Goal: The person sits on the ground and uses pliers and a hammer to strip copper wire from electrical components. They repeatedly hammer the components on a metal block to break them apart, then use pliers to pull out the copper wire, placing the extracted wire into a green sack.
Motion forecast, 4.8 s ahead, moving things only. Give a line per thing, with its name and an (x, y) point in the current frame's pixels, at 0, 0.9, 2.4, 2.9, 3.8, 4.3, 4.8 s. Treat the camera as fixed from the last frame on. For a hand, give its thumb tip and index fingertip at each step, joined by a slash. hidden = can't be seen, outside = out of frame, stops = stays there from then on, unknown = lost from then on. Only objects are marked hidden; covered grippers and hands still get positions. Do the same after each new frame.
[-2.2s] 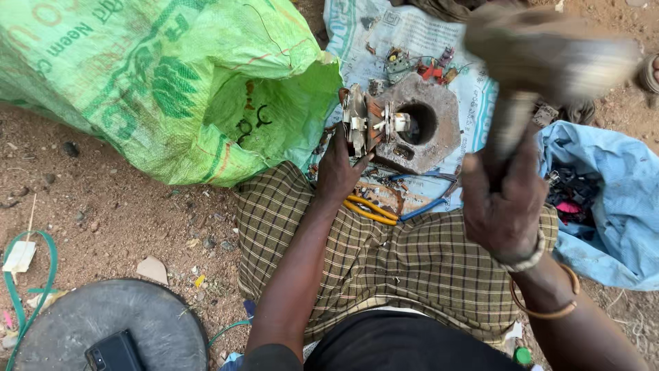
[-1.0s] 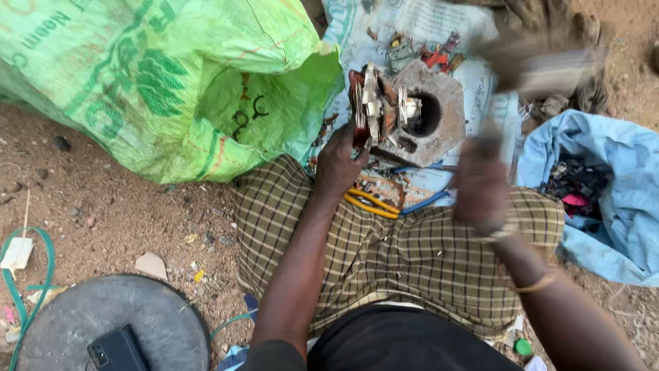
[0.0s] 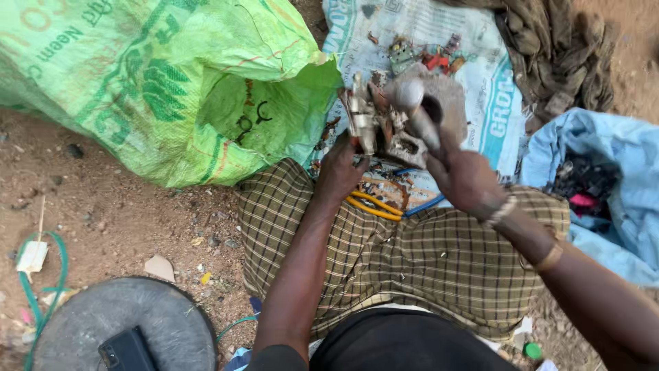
metal hammer: (415, 111) (440, 116) (551, 126) stops
white plastic coil yoke: (369, 115) (369, 119) (365, 119) (376, 124) (455, 131) (471, 143) (435, 126)
bundle of copper wire coils: hidden hidden hidden hidden (384, 127) (353, 110) (350, 103)
left hand: (366, 162)/(358, 140) (362, 161)/(356, 147) (343, 164)/(321, 138) (320, 134)/(327, 132) (380, 142)/(372, 120) (361, 108)/(356, 99) (342, 104)/(334, 86)
right hand: (422, 161)/(435, 127) (435, 155)/(449, 130) (410, 200)/(409, 195) (502, 138)/(505, 133) (421, 161)/(425, 134) (469, 157)/(465, 134) (466, 118)/(460, 121)

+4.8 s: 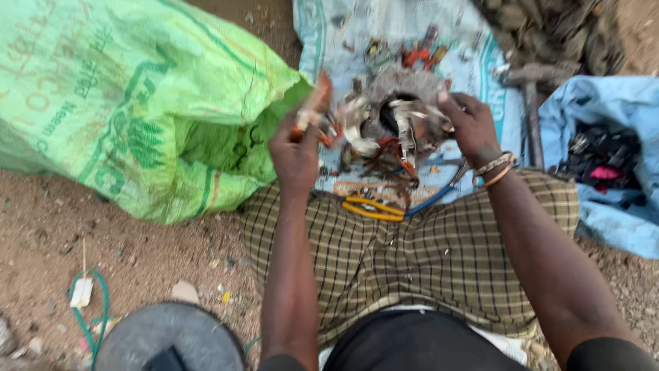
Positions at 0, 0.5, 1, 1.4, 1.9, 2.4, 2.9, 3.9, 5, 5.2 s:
white plastic coil yoke: (389, 126) (384, 148) (384, 148) (384, 148) (358, 198) (377, 200) stops
bundle of copper wire coils: (315, 113) (284, 141) (280, 210) (320, 237) (273, 242) (180, 243) (251, 197) (391, 213) hidden hidden
copper-wound ferrite fragment: hidden hidden hidden (400, 122) (400, 122) (400, 122) (400, 122) (400, 122) (399, 116) (417, 125)
left hand: (306, 116)/(297, 99) (287, 149)/(275, 132) (289, 216)/(276, 198) (329, 247)/(310, 224) (261, 257)/(248, 227) (141, 277)/(124, 248) (256, 223)/(233, 188) (377, 193)/(363, 164) (351, 170)/(347, 160) (346, 169)/(338, 160)
right hand: (448, 100)/(446, 103) (368, 205)/(351, 184) (397, 222)/(396, 219) (362, 288)/(348, 278) (359, 217)/(348, 188) (430, 164)/(419, 173) (431, 145)/(431, 150) (411, 213)/(395, 182) (414, 119)/(412, 108) (456, 111)/(466, 92)

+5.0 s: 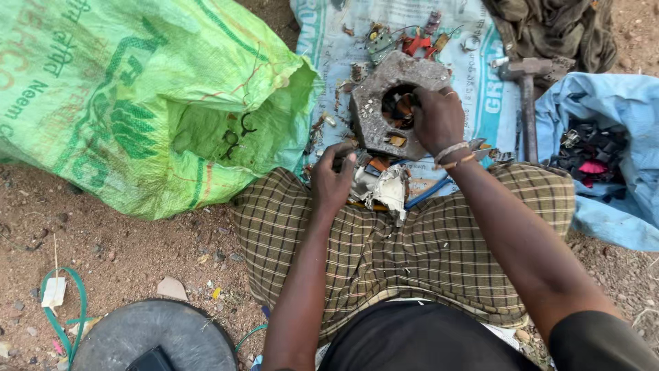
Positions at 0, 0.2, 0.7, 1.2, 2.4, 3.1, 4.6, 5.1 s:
white plastic coil yoke: (383, 188) (383, 188) (394, 184) (365, 187) (371, 187) (399, 180) (359, 176) (355, 163)
copper-wound ferrite fragment: (405, 105) (425, 113) (487, 124) (479, 110) stops
copper-wound ferrite fragment: hidden hidden (528, 96) (509, 88) stops
ferrite fragment with loose copper strands: (377, 165) (377, 165) (379, 173) (382, 181) hidden (337, 166) stops
left hand: (355, 157)/(351, 147) (348, 157)/(340, 147) (374, 171)/(352, 149) (344, 174)/(355, 162) (367, 196)/(355, 172) (380, 191)/(390, 178) (346, 171)/(341, 157) (304, 208)/(329, 211)
right hand: (419, 109)/(418, 98) (465, 102)/(478, 83) (540, 99)/(554, 91) (372, 208)/(383, 153) (385, 195)/(386, 166) (617, 43)/outside (393, 201)/(386, 197) (366, 211)/(356, 200)

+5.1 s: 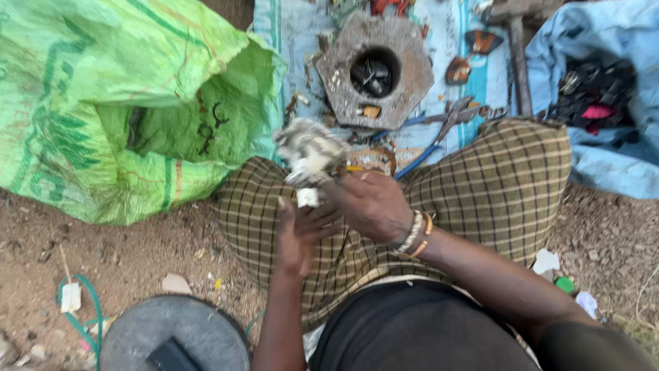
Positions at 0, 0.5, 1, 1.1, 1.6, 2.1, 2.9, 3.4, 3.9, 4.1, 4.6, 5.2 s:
white plastic coil yoke: (309, 155) (277, 182) (233, 125) (236, 127) (244, 130) (237, 119) (245, 124) (252, 117) (243, 117) (245, 118) (252, 115) (254, 114)
small white plastic terminal piece: hidden hidden hidden hidden hidden hidden (443, 69) (380, 140) (445, 13) outside stops
blue-handled cutting pliers: (438, 131) (438, 131) (438, 131) (438, 131) (426, 139) (423, 144) (435, 145) stops
left hand: (282, 203)/(311, 202) (289, 205)/(261, 174) (230, 156)/(246, 124) (231, 160)/(249, 125) (274, 152)/(260, 120) (260, 140)/(261, 120) (260, 139)/(266, 121) (261, 136)/(273, 120) (254, 136)/(269, 119) (256, 135)/(270, 120) (258, 132)/(275, 117) (262, 130)/(275, 116)
right hand: (339, 200)/(327, 190) (322, 242)/(299, 221) (376, 260)/(365, 250) (385, 243)/(378, 227) (435, 135)/(440, 116) (440, 126)/(434, 122) (437, 58)/(424, 53) (367, 159)/(351, 142) (424, 17)/(412, 2) (378, 82)/(379, 80) (382, 84)/(387, 84) (387, 81)/(394, 78)

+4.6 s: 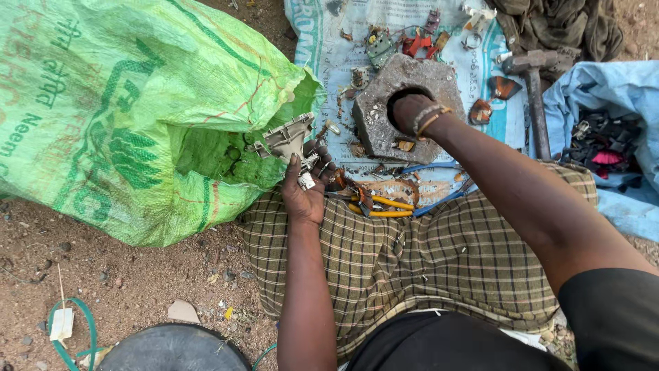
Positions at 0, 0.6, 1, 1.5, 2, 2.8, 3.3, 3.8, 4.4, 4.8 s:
white plastic coil yoke: (287, 142) (289, 141) (292, 142) (304, 142) (289, 142) (273, 143) (279, 144) (278, 155) (266, 165) (264, 165)
blue-handled screwdriver: hidden hidden hidden hidden hidden (409, 208) (403, 206) (384, 211) (346, 221) (321, 211)
left hand: (293, 159)/(308, 145) (297, 157)/(308, 144) (302, 155)/(312, 143) (308, 156)/(311, 148) (292, 160)/(300, 151) (281, 161)/(295, 145) (285, 163)/(293, 149) (278, 175)/(296, 155) (270, 169)/(286, 159) (264, 172)/(286, 160)
right hand: (401, 119)/(405, 118) (413, 119)/(418, 116) (493, 22)/(487, 17) (514, 62)/(516, 59) (436, 186)/(431, 177) (417, 204)/(411, 192) (418, 201)/(408, 193) (415, 222)/(405, 210) (345, 232)/(343, 205) (323, 223)/(319, 205)

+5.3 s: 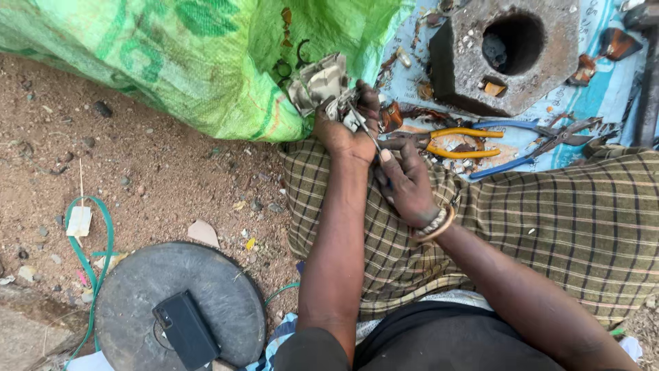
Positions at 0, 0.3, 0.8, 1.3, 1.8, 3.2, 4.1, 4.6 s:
white plastic coil yoke: (320, 88) (321, 90) (316, 91) (307, 89) (318, 72) (463, 123) hidden hidden
blue-handled screwdriver: (375, 142) (393, 151) (383, 134) (378, 140) (402, 131) (517, 142) (530, 150) hidden
left hand: (330, 91)/(351, 80) (329, 94)/(346, 81) (326, 94)/(344, 81) (319, 94)/(341, 77) (320, 92)/(342, 68) (464, 159)/(441, 107) (414, 137)/(403, 137) (420, 114)/(408, 103)
right hand: (384, 153)/(382, 146) (396, 156)/(392, 138) (395, 150)/(385, 130) (384, 145)/(376, 131) (417, 132)/(395, 136) (504, 138)/(490, 134) (524, 161)/(518, 147) (499, 152)/(498, 144)

